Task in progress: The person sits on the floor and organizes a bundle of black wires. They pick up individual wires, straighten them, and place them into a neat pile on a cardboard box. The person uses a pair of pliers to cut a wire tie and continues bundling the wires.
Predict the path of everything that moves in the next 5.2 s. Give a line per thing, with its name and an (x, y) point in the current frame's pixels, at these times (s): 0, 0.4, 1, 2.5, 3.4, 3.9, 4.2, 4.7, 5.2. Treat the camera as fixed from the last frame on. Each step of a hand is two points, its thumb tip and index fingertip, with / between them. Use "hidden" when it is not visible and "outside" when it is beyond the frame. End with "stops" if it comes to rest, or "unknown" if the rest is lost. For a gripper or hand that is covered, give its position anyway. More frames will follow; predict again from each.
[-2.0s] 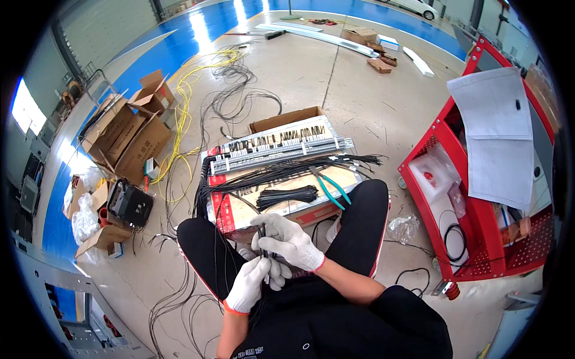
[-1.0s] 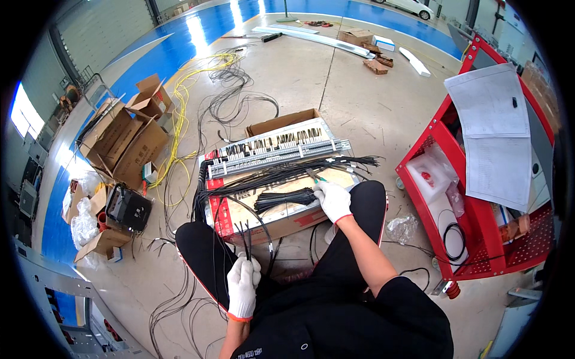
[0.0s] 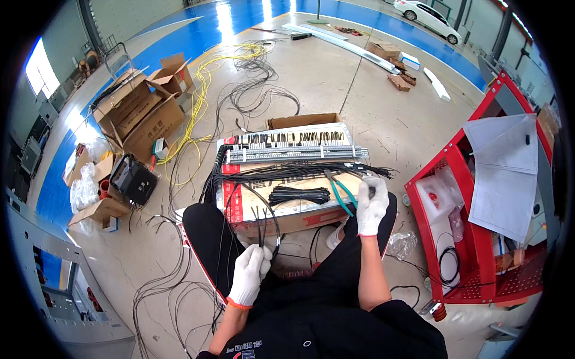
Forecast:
thin bunch of black wires with white labels: (261, 244) (258, 236) hidden hidden (263, 247) (274, 231) (266, 220) (283, 168) (289, 168)
left hand: (260, 247)/(269, 257) (256, 240)/(267, 235) (267, 246)/(271, 239) (269, 250)/(278, 253) (264, 228)/(274, 230) (254, 250)/(270, 238) (197, 274)/(205, 265) (201, 177)/(199, 176) (199, 176)/(200, 177)
right hand: (363, 186)/(364, 184) (288, 254)/(289, 251) (260, 252)/(263, 248) (276, 254)/(271, 248) (252, 286)/(252, 289) (263, 244)/(258, 250) (320, 189)/(307, 199) (357, 149)/(352, 150) (346, 158)/(343, 158)

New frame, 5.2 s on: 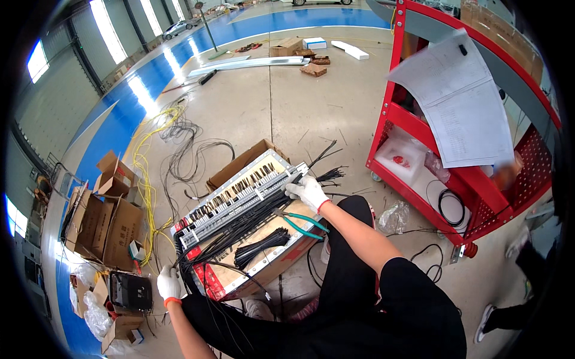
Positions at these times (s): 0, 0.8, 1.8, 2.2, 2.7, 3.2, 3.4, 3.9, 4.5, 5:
thin bunch of black wires with white labels: (241, 224) (240, 226) (239, 220) (242, 218) (245, 221) (241, 220) (241, 220) (227, 218) (97, 280) (186, 270)
left hand: (173, 270)/(175, 270) (175, 271)/(175, 271) (182, 261)/(179, 257) (185, 260)/(184, 257) (182, 260)/(182, 256) (184, 261)/(183, 259) (189, 256)/(188, 255) (177, 260)/(176, 259) unknown
right hand: (287, 185)/(285, 186) (286, 186)/(284, 188) (290, 187)/(293, 193) (293, 183)/(293, 188) (298, 177)/(301, 183) (301, 175)/(304, 180) (307, 171)/(307, 176) (304, 166)/(306, 171) (309, 175)/(290, 176) (330, 157)/(327, 161)

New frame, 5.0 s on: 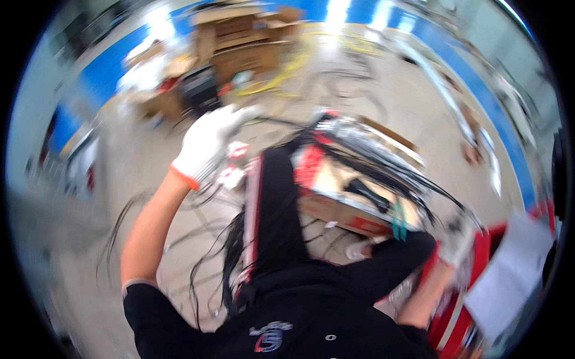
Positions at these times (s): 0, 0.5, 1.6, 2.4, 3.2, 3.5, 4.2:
thin bunch of black wires with white labels: (359, 148) (377, 166) (339, 210) (358, 188) (327, 168) (336, 169) (389, 186)
left hand: (235, 128)/(256, 110) (311, 132)/(310, 130) (240, 93)/(249, 86) (361, 202)/(364, 166) (320, 175)/(317, 171) (326, 187)/(324, 186) (286, 243)/(294, 229)
right hand: (467, 211)/(462, 210) (424, 197)/(421, 200) (415, 278)/(415, 276) (356, 202)/(358, 182) (329, 172)/(335, 165) (342, 172)/(343, 164) (452, 179)/(455, 162)

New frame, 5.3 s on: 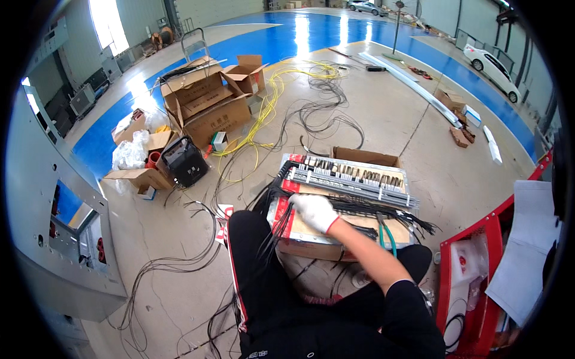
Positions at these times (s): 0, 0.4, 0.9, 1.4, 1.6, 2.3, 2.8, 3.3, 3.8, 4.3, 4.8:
short black bundle of ties: (360, 231) (360, 231) (360, 231) (360, 231) (360, 231) (360, 231) (353, 225) (394, 168) (395, 176) stops
thick bundle of long black wires: (350, 207) (347, 204) (349, 205) (348, 204) (354, 204) (353, 205) (345, 205) (344, 205) (321, 205) (342, 204) (348, 209)
left hand: (188, 353)/(185, 352) (182, 244)/(180, 242) (277, 209)/(269, 206) (271, 196)/(255, 181) (277, 197)/(269, 182) (275, 206)/(263, 184) (277, 205)/(264, 187) (277, 207)/(265, 188) (280, 208)/(265, 189) (280, 203)/(265, 188) (273, 215)/(265, 209)
right hand: (296, 206)/(295, 203) (287, 205)/(288, 203) (282, 207)/(284, 203) (290, 200)/(293, 196) (293, 197)/(294, 195) (298, 206)/(297, 192) (360, 234)/(364, 221) (400, 175)/(398, 167) (320, 186)/(316, 175) (287, 199)/(290, 193) (284, 210)/(288, 204)

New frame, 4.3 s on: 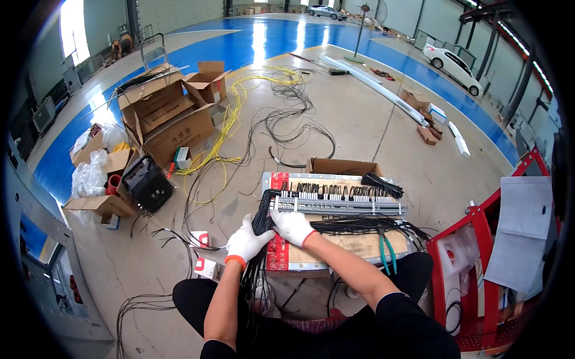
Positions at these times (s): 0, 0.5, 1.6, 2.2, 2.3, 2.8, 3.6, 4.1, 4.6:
green-handled cutting pliers: (385, 249) (385, 249) (383, 246) (354, 179) (336, 178) (330, 187) stops
thick bundle of long black wires: (340, 225) (344, 230) (339, 227) (344, 229) (344, 234) (349, 248) (347, 249) (341, 242) (340, 243)
metal rail with wired terminal blocks: (338, 201) (339, 209) (336, 205) (328, 207) (327, 212) (334, 228) (340, 224) (338, 220) (339, 219)
left hand: (270, 233)/(248, 216) (263, 247)/(250, 239) (262, 232)/(251, 208) (266, 236)/(254, 217) (265, 247)/(250, 224) (268, 272)/(248, 249) (275, 254)/(269, 241) (270, 243)/(272, 234) (266, 248)/(255, 220)
right hand: (274, 225)/(277, 218) (273, 238)/(276, 231) (378, 257)/(389, 246) (353, 185)/(350, 174) (338, 185)/(333, 176) (287, 269)/(282, 247) (280, 255)/(284, 248) (276, 247)/(273, 234) (276, 248)/(273, 236)

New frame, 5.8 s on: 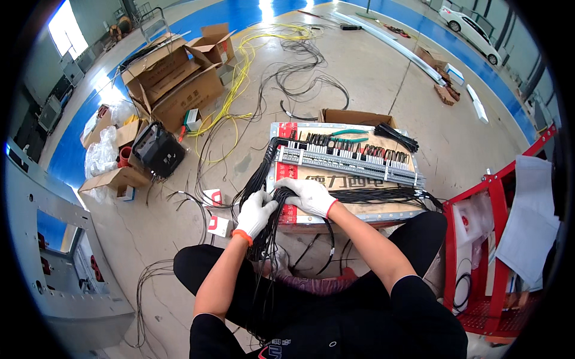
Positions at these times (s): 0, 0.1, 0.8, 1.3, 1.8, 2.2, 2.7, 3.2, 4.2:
thick bundle of long black wires: (352, 196) (353, 196) (356, 197) (364, 198) (295, 184) (283, 189) (344, 201) (363, 194) (352, 194)
left hand: (274, 202)/(267, 200) (271, 197)/(266, 196) (270, 201)/(272, 196) (284, 208)/(271, 189) (282, 194)/(274, 175) (274, 211)/(270, 195) (284, 220)/(289, 211) (285, 194)/(285, 201) (286, 207)/(289, 201)
right hand: (288, 202)/(280, 185) (289, 201)/(281, 184) (289, 197)/(280, 180) (283, 194)/(274, 187) (298, 190)/(291, 178) (290, 199)/(292, 192) (292, 210)/(289, 209) (298, 196)/(297, 173) (304, 207)/(301, 197)

